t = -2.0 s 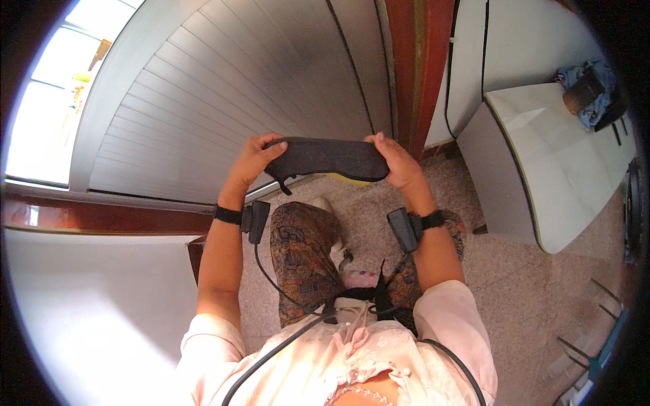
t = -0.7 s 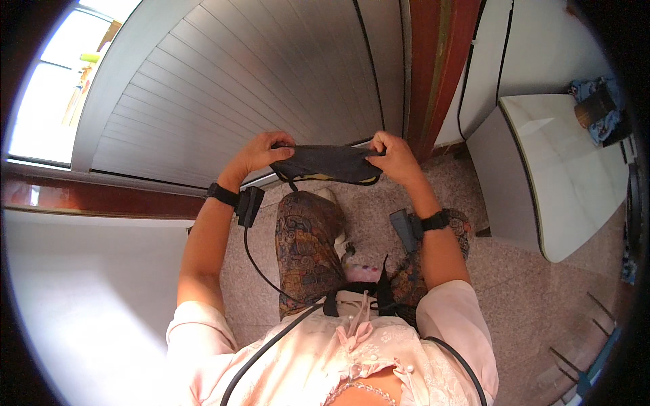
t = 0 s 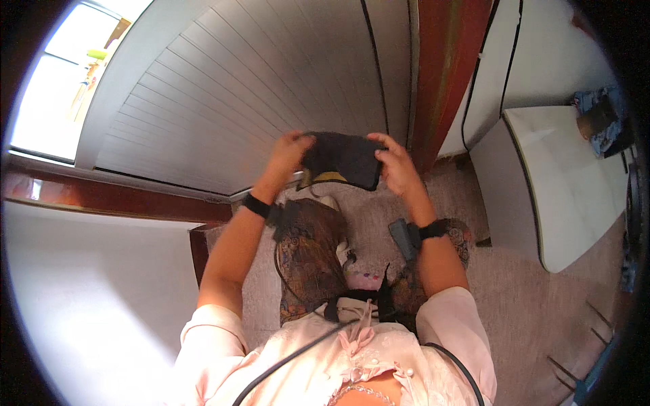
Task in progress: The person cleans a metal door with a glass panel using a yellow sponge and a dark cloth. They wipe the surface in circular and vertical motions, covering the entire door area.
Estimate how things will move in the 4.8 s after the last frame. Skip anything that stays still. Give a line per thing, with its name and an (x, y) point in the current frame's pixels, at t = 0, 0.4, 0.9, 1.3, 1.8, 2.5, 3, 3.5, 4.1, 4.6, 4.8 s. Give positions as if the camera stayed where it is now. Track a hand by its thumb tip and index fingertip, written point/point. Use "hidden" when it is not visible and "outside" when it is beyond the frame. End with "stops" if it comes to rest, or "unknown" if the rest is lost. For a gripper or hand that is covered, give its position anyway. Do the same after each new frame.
dark grey and yellow cleaning cloth: (343, 160) (359, 163) (185, 130) (323, 6) (143, 118) (162, 81) (122, 100) (93, 135) (167, 46) outside (245, 41)
left hand: (309, 141)/(307, 141) (357, 153)/(341, 119) (188, 126)/(186, 122) (350, 37)/(348, 5) (175, 105)/(148, 106) (177, 99)/(159, 78) (143, 87)/(115, 99) (108, 136)/(91, 135) (193, 54)/(155, 46) outside (243, 67)/(250, 38)
right hand: (373, 152)/(364, 140) (360, 161)/(359, 137) (385, 145)/(379, 136) (375, 147)/(368, 140) (404, 147)/(399, 140) (394, 175)/(395, 169) (394, 189)/(394, 183) (375, 206)/(374, 200) (379, 203)/(381, 195) (374, 211)/(377, 204) (376, 213)/(378, 204)

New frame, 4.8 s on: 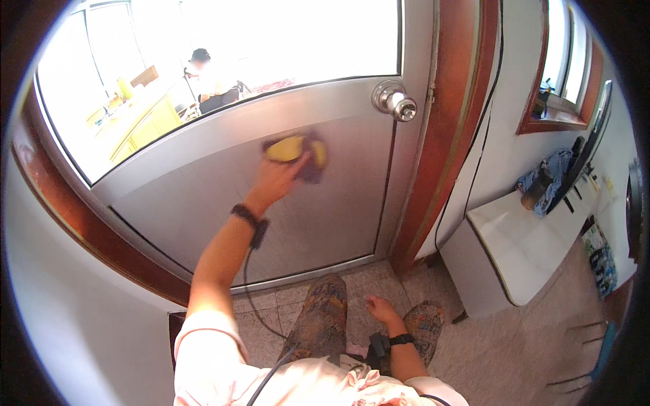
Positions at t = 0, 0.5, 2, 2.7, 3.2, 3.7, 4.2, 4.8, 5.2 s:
dark grey and yellow cleaning cloth: (298, 154) (312, 141) (179, 183) (323, 149) (165, 192) (176, 189) (138, 208) (183, 246) (299, 168)
left hand: (290, 175)/(304, 153) (315, 165)/(316, 136) (193, 194)/(174, 176) (332, 175)/(334, 145) (180, 205)/(161, 189) (195, 186)/(170, 187) (149, 210)/(132, 205) (184, 242)/(179, 245) (302, 189)/(301, 163)
right hand: (367, 306)/(367, 300) (370, 281)/(369, 275) (370, 280)/(370, 272) (369, 280)/(368, 273) (368, 282)/(367, 276) (360, 285)/(359, 279) (357, 288)/(356, 283) (358, 295)/(357, 289) (359, 295)/(358, 290)

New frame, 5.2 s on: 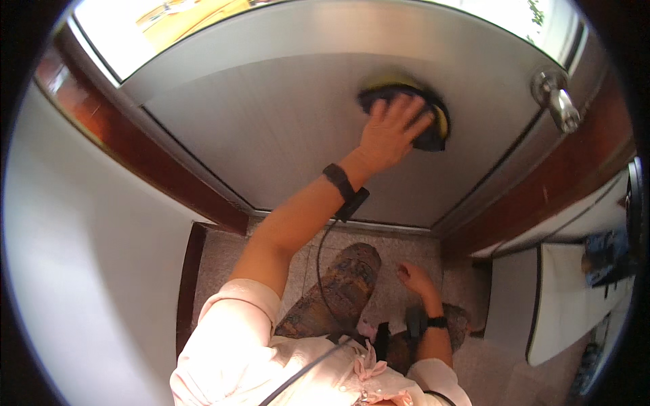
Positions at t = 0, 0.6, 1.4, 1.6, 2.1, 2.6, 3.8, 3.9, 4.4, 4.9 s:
dark grey and yellow cleaning cloth: (406, 112) (427, 123) (449, 181) (445, 183) (477, 155) (479, 174) (393, 209) (415, 212) (381, 212) (414, 268)
left hand: (400, 138)/(411, 107) (427, 153)/(441, 131) (436, 192)/(453, 188) (431, 192)/(449, 186) (470, 168)/(491, 158) (474, 187)/(490, 183) (386, 217)/(391, 215) (405, 217)/(412, 217) (381, 214)/(383, 214) (409, 256)/(411, 250)
right hand: (403, 273)/(405, 267) (412, 277)/(415, 266) (416, 276)/(421, 265) (420, 275)/(424, 265) (413, 277)/(417, 269) (415, 274)/(419, 266) (420, 284)/(424, 275) (418, 286)/(422, 277) (421, 273)/(424, 264) (430, 270)/(426, 249)

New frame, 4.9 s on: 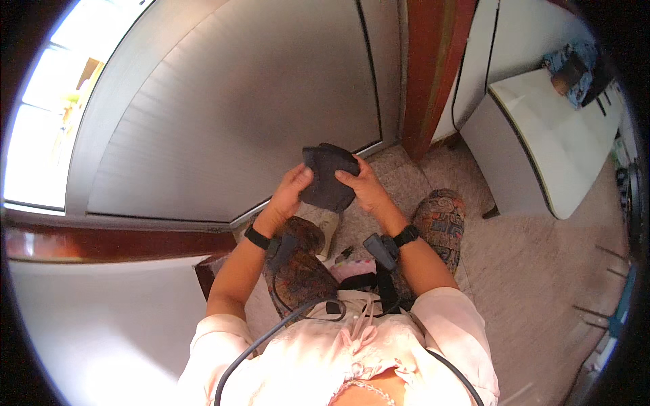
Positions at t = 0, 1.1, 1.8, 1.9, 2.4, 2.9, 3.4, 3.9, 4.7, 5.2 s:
dark grey and yellow cleaning cloth: (329, 178) outside outside outside (120, 184) (277, 45) (125, 181) (227, 190) (268, 177) (233, 177)
left hand: (311, 172)/(319, 166) (311, 280)/(307, 271) (290, 273)/(287, 264) (287, 269)/(284, 260) (287, 265)/(284, 256) (288, 269)/(284, 261) (282, 269)/(281, 263) (287, 262)/(287, 257) (289, 260)/(288, 254) (290, 254)/(290, 252)
right hand: (337, 170)/(337, 155) (311, 16)/outside outside outside (144, 198)/(120, 191) (267, 71)/(264, 37) (144, 188)/(126, 189) (234, 198)/(225, 196) (278, 185)/(274, 180) (239, 188)/(241, 167)

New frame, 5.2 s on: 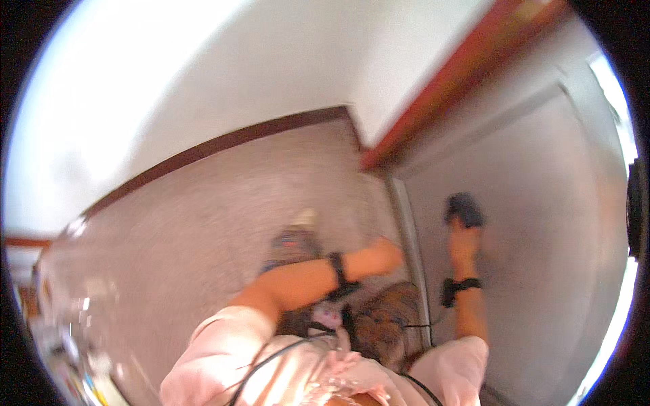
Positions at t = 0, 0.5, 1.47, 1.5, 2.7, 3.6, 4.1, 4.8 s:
dark grey and yellow cleaning cloth: (464, 211) (422, 224) (454, 67) (445, 74) (465, 97) (531, 99) (528, 76) (527, 60)
left hand: (377, 260)/(378, 258) (361, 249)/(361, 247) (353, 252)/(355, 251) (353, 251)/(354, 250) (361, 242)/(361, 242) (351, 243)/(354, 240) (350, 244)/(351, 239) (355, 243)/(357, 242)
right hand: (454, 219)/(468, 221) (423, 250)/(422, 239) (444, 88)/(442, 74) (438, 94)/(437, 81) (456, 120)/(457, 98) (528, 119)/(524, 91) (525, 94)/(525, 66) (523, 82)/(519, 53)

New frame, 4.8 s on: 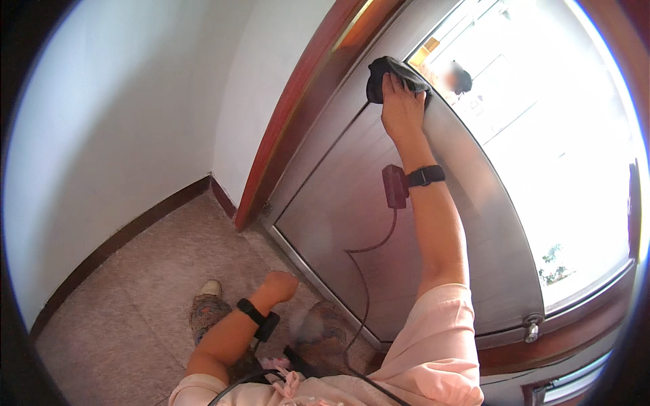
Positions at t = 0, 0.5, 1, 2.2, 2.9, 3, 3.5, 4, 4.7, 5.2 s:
dark grey and yellow cleaning cloth: (396, 80) (407, 80) (394, 86) (413, 103) (451, 151) (458, 162) (376, 115) (370, 129) (389, 137) (381, 207)
right hand: (395, 99)/(389, 77) (405, 92)/(405, 71) (391, 100)/(387, 84) (412, 118)/(406, 98) (448, 178)/(450, 146) (454, 183)/(457, 151) (368, 137)/(364, 127) (366, 148)/(361, 126) (384, 158)/(382, 134) (373, 217)/(391, 202)

